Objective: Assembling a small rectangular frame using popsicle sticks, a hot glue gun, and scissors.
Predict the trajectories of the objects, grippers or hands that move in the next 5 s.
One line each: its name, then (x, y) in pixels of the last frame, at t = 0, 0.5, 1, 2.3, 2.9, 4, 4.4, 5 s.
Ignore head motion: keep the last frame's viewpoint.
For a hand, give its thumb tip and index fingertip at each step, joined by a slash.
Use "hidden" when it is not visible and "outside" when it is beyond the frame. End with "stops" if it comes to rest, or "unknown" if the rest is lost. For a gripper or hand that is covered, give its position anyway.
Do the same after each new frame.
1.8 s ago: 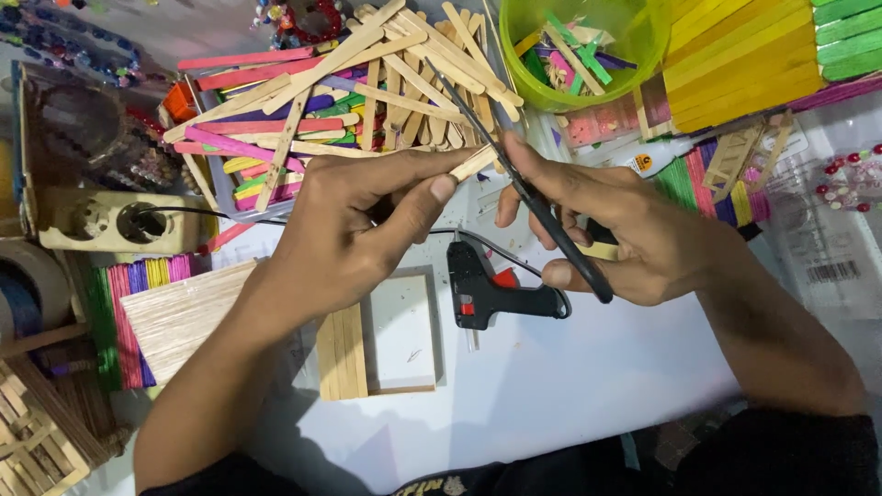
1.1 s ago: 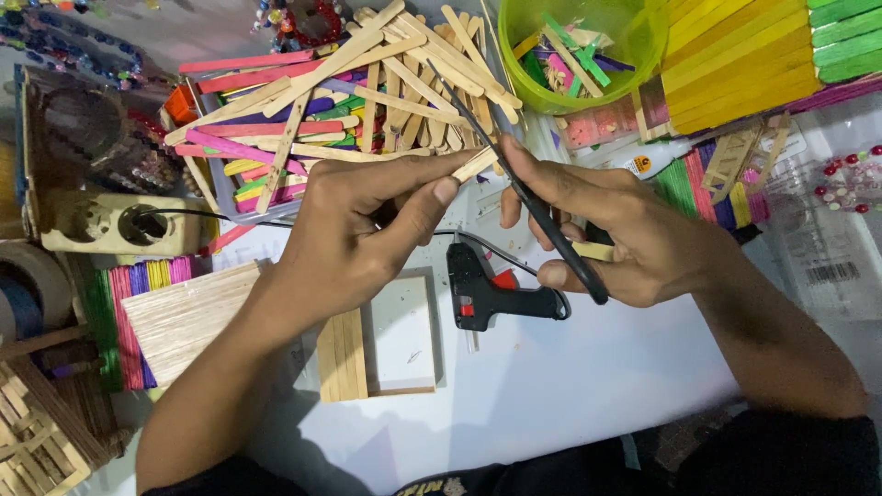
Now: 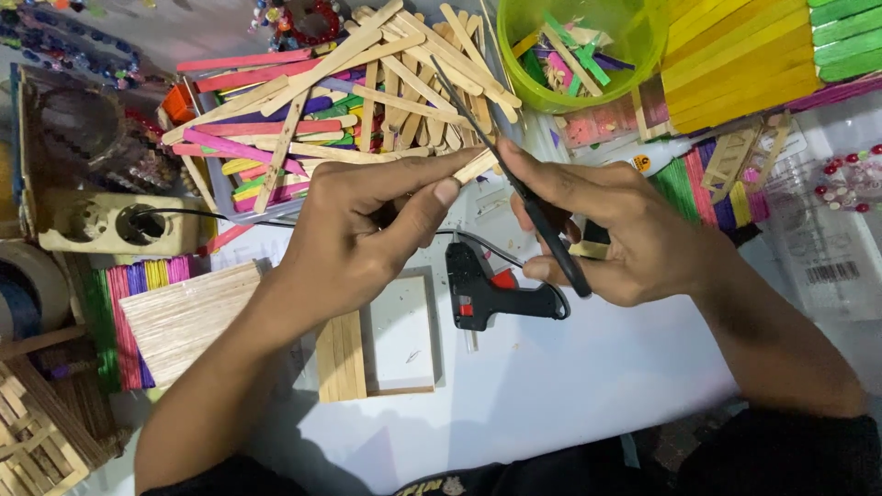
black scissors with red-lined handles: (514, 182) (614, 87) (603, 94) (617, 215) (625, 215) (621, 218) (656, 293) (656, 293)
trimmed plain popsicle stick: (471, 169) (469, 173) (396, 143) (383, 143) (448, 206) (462, 224) (514, 249) (557, 226)
trimmed plain popsicle stick: (478, 163) (477, 167) (405, 161) (401, 160) (460, 215) (577, 207) (582, 260) (582, 260)
left hand: (451, 191)/(478, 150) (453, 197)/(471, 175) (401, 135)/(393, 123) (407, 138)/(411, 115) (471, 199)/(449, 190) (470, 199)/(475, 200) (498, 261)/(495, 216) (353, 290)/(346, 298)
right hand: (527, 277)/(513, 149) (596, 166)/(619, 37) (593, 163)/(609, 52) (632, 286)/(623, 264) (667, 271)/(633, 231) (604, 236)/(622, 180) (530, 267)/(534, 263) (567, 253)/(568, 234)

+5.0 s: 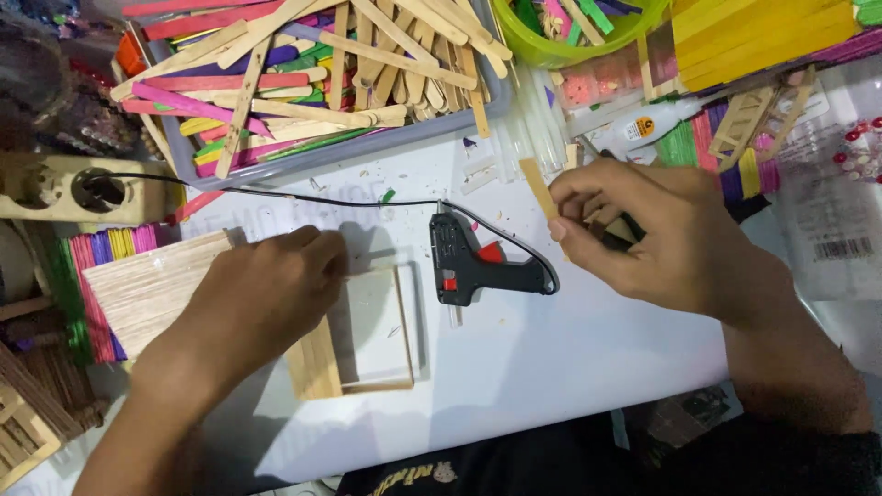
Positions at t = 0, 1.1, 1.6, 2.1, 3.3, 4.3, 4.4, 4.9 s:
rectangular popsicle stick frame: (351, 331) (463, 120) (470, 120) (490, 108) (489, 98) (484, 100) (480, 86) (461, 72)
trimmed plain popsicle stick: (544, 197) (456, 149) (464, 138) (478, 142) (484, 136) (481, 136) (476, 124) (464, 102)
left hand: (329, 264)/(322, 272) (370, 101)/(372, 67) (431, 166)/(407, 61) (427, 158)/(397, 33) (395, 144)/(419, 91) (383, 140)/(403, 87) (366, 129)/(391, 73) (332, 115)/(360, 56)
right hand: (554, 227)/(556, 206) (489, 141)/(483, 149) (490, 130)/(495, 137) (505, 138)/(500, 135) (547, 117)/(516, 144) (520, 143)/(525, 134) (592, 123)/(630, 119) (586, 89)/(599, 73)

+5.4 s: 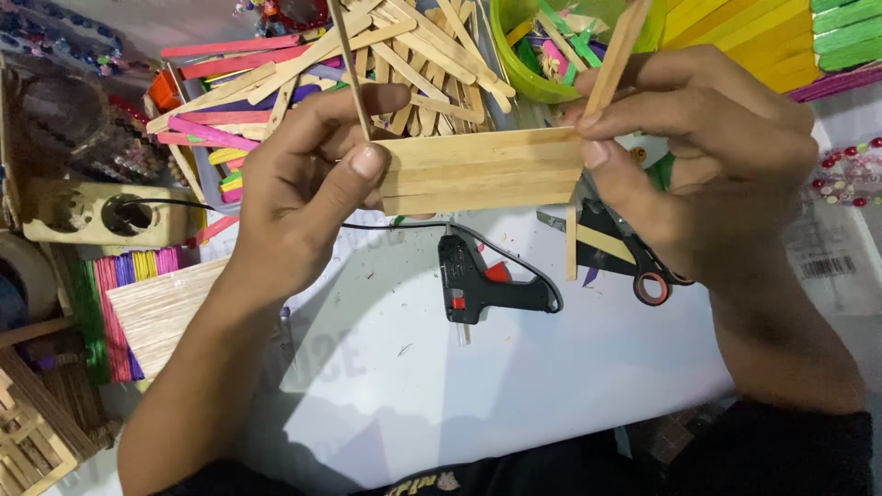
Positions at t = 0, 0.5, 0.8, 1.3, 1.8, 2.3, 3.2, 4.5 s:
trimmed plain popsicle stick: (478, 141) (479, 146) (478, 146) (478, 138) (510, 123) (508, 120) (499, 136) (479, 144)
left hand: (374, 147)/(396, 99) (381, 147)/(405, 103) (377, 144)/(402, 120) (385, 148)/(396, 114) (381, 143)/(397, 116) (381, 149)/(406, 110) (386, 156)/(406, 119) (385, 160)/(391, 131)
right hand: (580, 130)/(589, 125) (562, 137)/(574, 127) (556, 144)/(571, 130) (573, 133)/(579, 119) (616, 92)/(624, 100) (608, 114)/(633, 112) (587, 140)/(611, 146) (573, 118)/(580, 109)

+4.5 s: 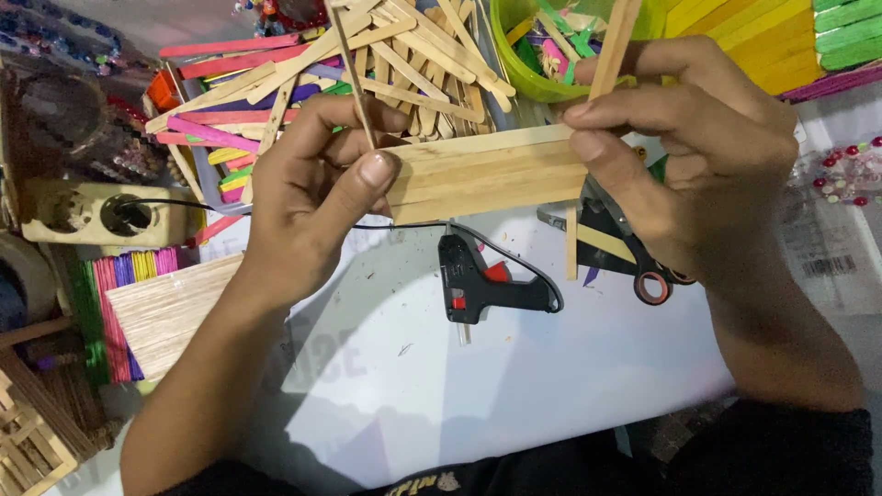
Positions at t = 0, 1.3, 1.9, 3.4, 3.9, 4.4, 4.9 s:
rectangular popsicle stick frame: (477, 116) (482, 112) (486, 115) (486, 129) (491, 127) stops
left hand: (386, 160)/(392, 131) (378, 158)/(394, 116) (380, 169)/(400, 129) (393, 179)/(394, 184) (377, 179)/(392, 168) (383, 160)/(413, 112) (382, 165)/(408, 143)
right hand: (575, 117)/(581, 108) (579, 134)/(598, 130) (594, 120)/(583, 121) (571, 136)/(574, 124) (571, 142)/(583, 129) (577, 137)/(578, 133) (585, 147)/(589, 141)

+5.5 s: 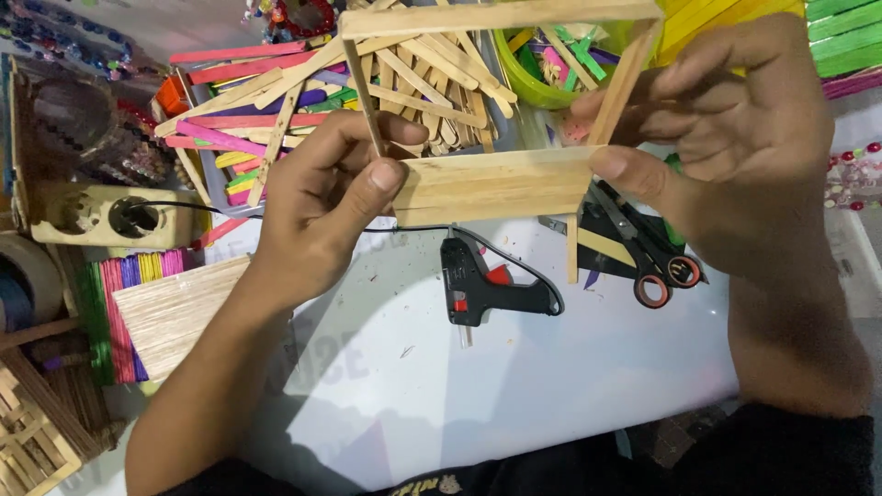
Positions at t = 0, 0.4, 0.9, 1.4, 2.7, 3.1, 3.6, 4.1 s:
rectangular popsicle stick frame: (493, 127) (483, 148) (407, 207) (403, 210) (459, 222) (468, 241) (475, 256) (482, 260)
trimmed plain popsicle stick: (493, 160) (468, 167) (439, 176) (413, 183) (454, 205) (464, 210) (479, 233) (487, 243)
left hand: (395, 167)/(406, 146) (371, 172)/(387, 145) (368, 146)/(358, 63) (379, 158)/(392, 107) (471, 205)/(444, 213) (465, 204)/(477, 199) (484, 240)/(470, 226) (422, 230)/(473, 192)
right hand: (600, 155)/(673, 87) (579, 180)/(646, 130) (478, 304)/(483, 304) (444, 313)/(430, 301) (498, 183)/(499, 128) (507, 193)/(498, 147) (487, 209)/(490, 198) (487, 229)/(482, 209)

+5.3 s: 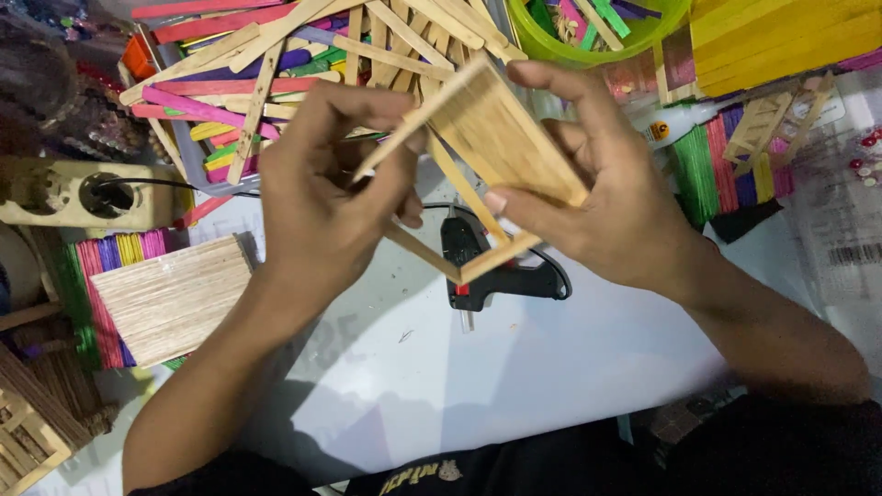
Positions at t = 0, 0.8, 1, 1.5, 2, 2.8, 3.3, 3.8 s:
trimmed plain popsicle stick: (463, 186) (466, 171) (468, 170) (468, 164) (467, 175) (470, 180) (465, 174) (466, 168)
left hand: (409, 136)/(403, 121) (419, 136)/(383, 134) (419, 139)/(383, 131) (422, 144)/(384, 139) (427, 148)/(392, 137) (434, 150)/(405, 145) (424, 141)/(392, 130) (428, 152)/(407, 124)
right hand: (494, 202)/(516, 78) (512, 202)/(504, 77) (521, 187)/(508, 79) (519, 192)/(511, 77) (501, 199)/(509, 111) (512, 214)/(518, 144) (515, 201)/(522, 142) (524, 199)/(521, 134)

